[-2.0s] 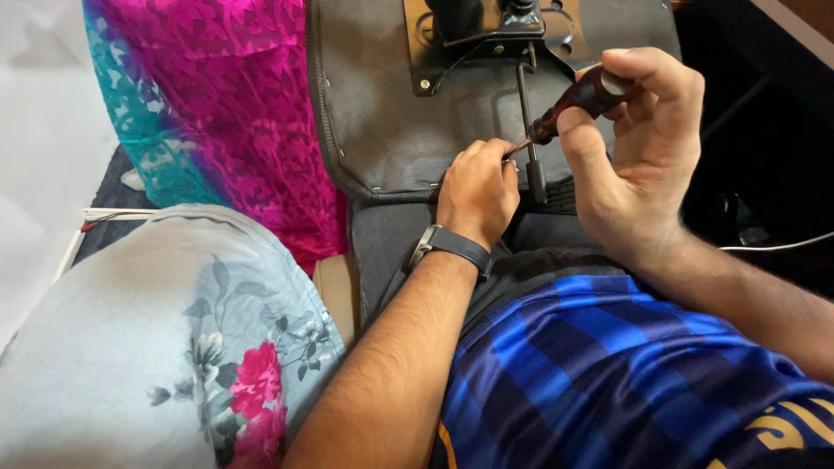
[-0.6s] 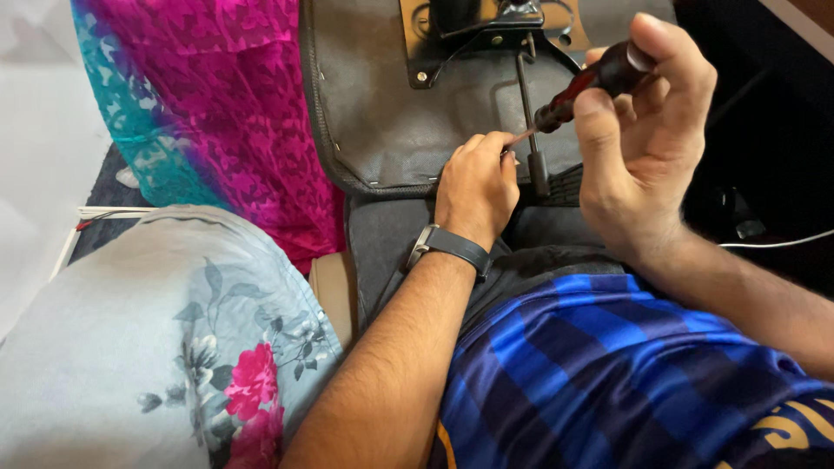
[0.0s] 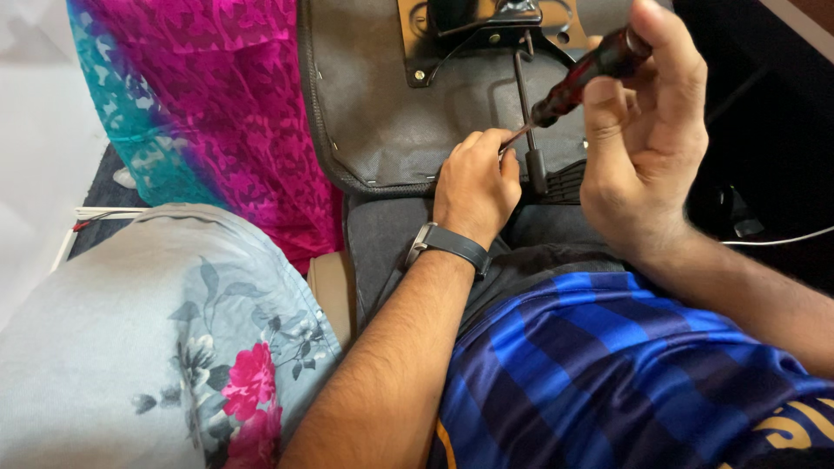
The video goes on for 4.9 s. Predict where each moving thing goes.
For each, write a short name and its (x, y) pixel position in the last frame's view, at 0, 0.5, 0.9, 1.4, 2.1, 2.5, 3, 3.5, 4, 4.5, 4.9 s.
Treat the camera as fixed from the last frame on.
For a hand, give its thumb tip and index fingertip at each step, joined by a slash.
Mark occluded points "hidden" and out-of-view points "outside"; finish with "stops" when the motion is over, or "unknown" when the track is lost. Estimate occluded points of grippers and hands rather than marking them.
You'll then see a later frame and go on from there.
right hand: (592, 97)/(644, 35) (586, 91)/(634, 33) (586, 105)/(654, 51) (581, 102)/(645, 47) (576, 110)/(622, 60) (568, 102)/(618, 48) (587, 101)/(632, 58) (595, 94)/(634, 57) (590, 99)/(632, 52) (586, 100)/(646, 41) (580, 105)/(626, 60)

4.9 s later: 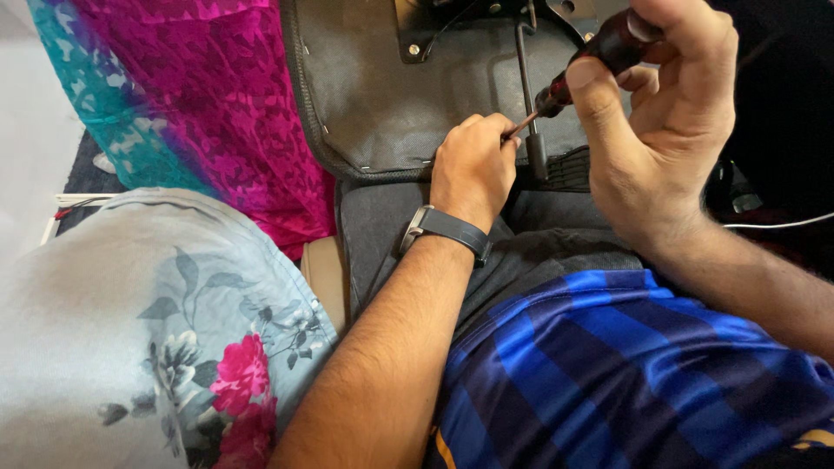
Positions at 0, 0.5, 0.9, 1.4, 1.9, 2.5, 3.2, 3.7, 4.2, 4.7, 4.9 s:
screwdriver with dark red handle: (586, 68) (577, 74) (572, 79) (582, 87) (603, 92) (585, 103) (582, 96) (574, 99) (590, 86) (598, 97) (569, 87)
left hand: (516, 137)/(510, 134) (520, 133)/(508, 133) (521, 135)/(508, 135) (520, 138)/(510, 136) (519, 138)/(516, 131) (523, 141)/(517, 132) (512, 147)/(508, 134) (501, 151)/(511, 135) (513, 150)/(517, 142) (519, 151)/(504, 148) (512, 150)/(515, 143)
right hand: (588, 82)/(642, 28) (576, 84)/(617, 28) (571, 90)/(604, 46) (569, 106)/(651, 54) (612, 40)/(665, 9) (553, 73)/(582, 79) (536, 80)/(540, 81) (537, 98)/(575, 78) (562, 96)/(602, 53) (566, 107)/(600, 63) (575, 123)/(582, 73)

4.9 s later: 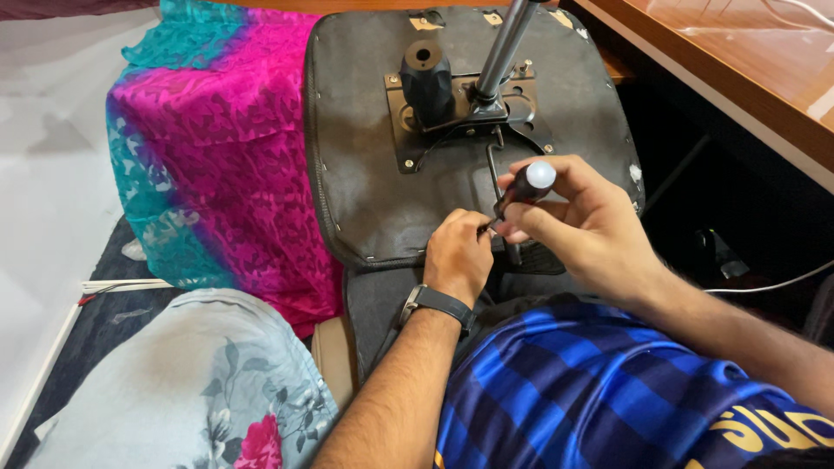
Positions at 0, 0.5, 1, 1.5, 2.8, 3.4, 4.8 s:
screwdriver with dark red handle: (519, 191) (528, 192) (527, 198) (531, 214) (533, 197) (525, 197) (536, 190)
left hand: (488, 228)/(490, 222) (490, 226)/(472, 215) (483, 228)/(488, 218) (489, 228)/(482, 220) (489, 224)/(487, 218) (489, 225)/(489, 218) (486, 227)/(476, 221)
right hand: (526, 217)/(527, 181) (523, 214)/(520, 175) (515, 216)/(524, 179) (517, 229)/(516, 200) (514, 210)/(535, 171) (514, 214)/(518, 177) (526, 201)/(547, 160)

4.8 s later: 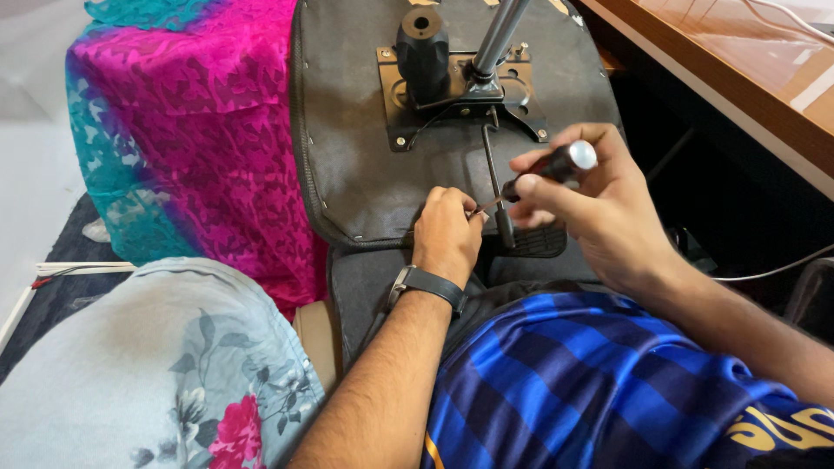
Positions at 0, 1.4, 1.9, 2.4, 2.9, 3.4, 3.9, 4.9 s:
screwdriver with dark red handle: (541, 173) (512, 185) (517, 183) (526, 171) (536, 180) (533, 184) (536, 182) (534, 176)
left hand: (480, 214)/(469, 208) (476, 213)/(480, 208) (480, 211)/(476, 203) (481, 214)/(472, 208) (476, 216)/(482, 205) (478, 212)/(481, 204) (483, 213)/(485, 204) (480, 213)/(471, 182)
right hand: (530, 185)/(553, 143) (523, 214)/(513, 161) (524, 213)/(516, 162) (529, 200)/(523, 156) (515, 192)/(532, 160) (513, 192)/(539, 159) (513, 194)/(534, 161) (533, 194)/(529, 153)

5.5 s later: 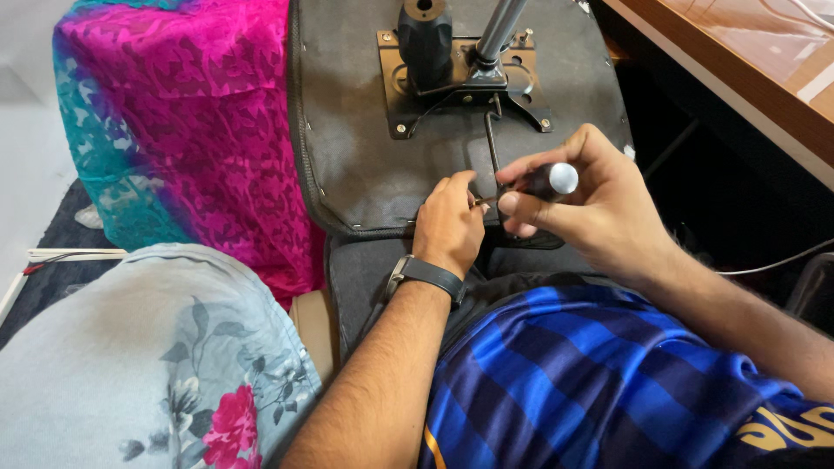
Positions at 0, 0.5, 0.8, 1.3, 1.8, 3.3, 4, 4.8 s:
right hand: (518, 196)/(543, 165) (521, 189)/(543, 157) (521, 198)/(515, 161) (521, 187)/(545, 153) (520, 195)/(538, 163) (531, 202)/(517, 157) (513, 199)/(534, 174) (520, 175)/(541, 139)

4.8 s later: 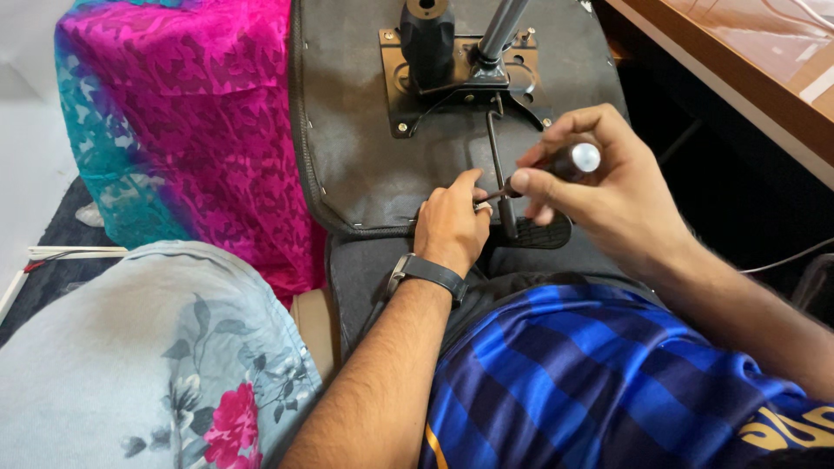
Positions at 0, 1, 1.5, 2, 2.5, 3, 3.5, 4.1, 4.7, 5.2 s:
screwdriver with dark red handle: (547, 171) (529, 169) (526, 176) (527, 177) (520, 181) (525, 160) (528, 179) (544, 169) stops
left hand: (484, 209)/(477, 173) (473, 202)/(482, 172) (481, 204)/(481, 182) (484, 206)/(489, 181) (477, 208)/(487, 188) (470, 201)/(488, 184) (488, 205)/(486, 178) (477, 209)/(483, 173) (477, 209)/(481, 176) (477, 206)/(476, 179)
right hand: (524, 174)/(546, 138) (535, 197)/(529, 154) (522, 199)/(524, 164) (518, 190)/(524, 155) (504, 198)/(533, 165) (509, 166)/(514, 142) (503, 188)/(531, 156) (515, 167)/(537, 141) (516, 179)/(514, 159) (512, 177)/(525, 144)

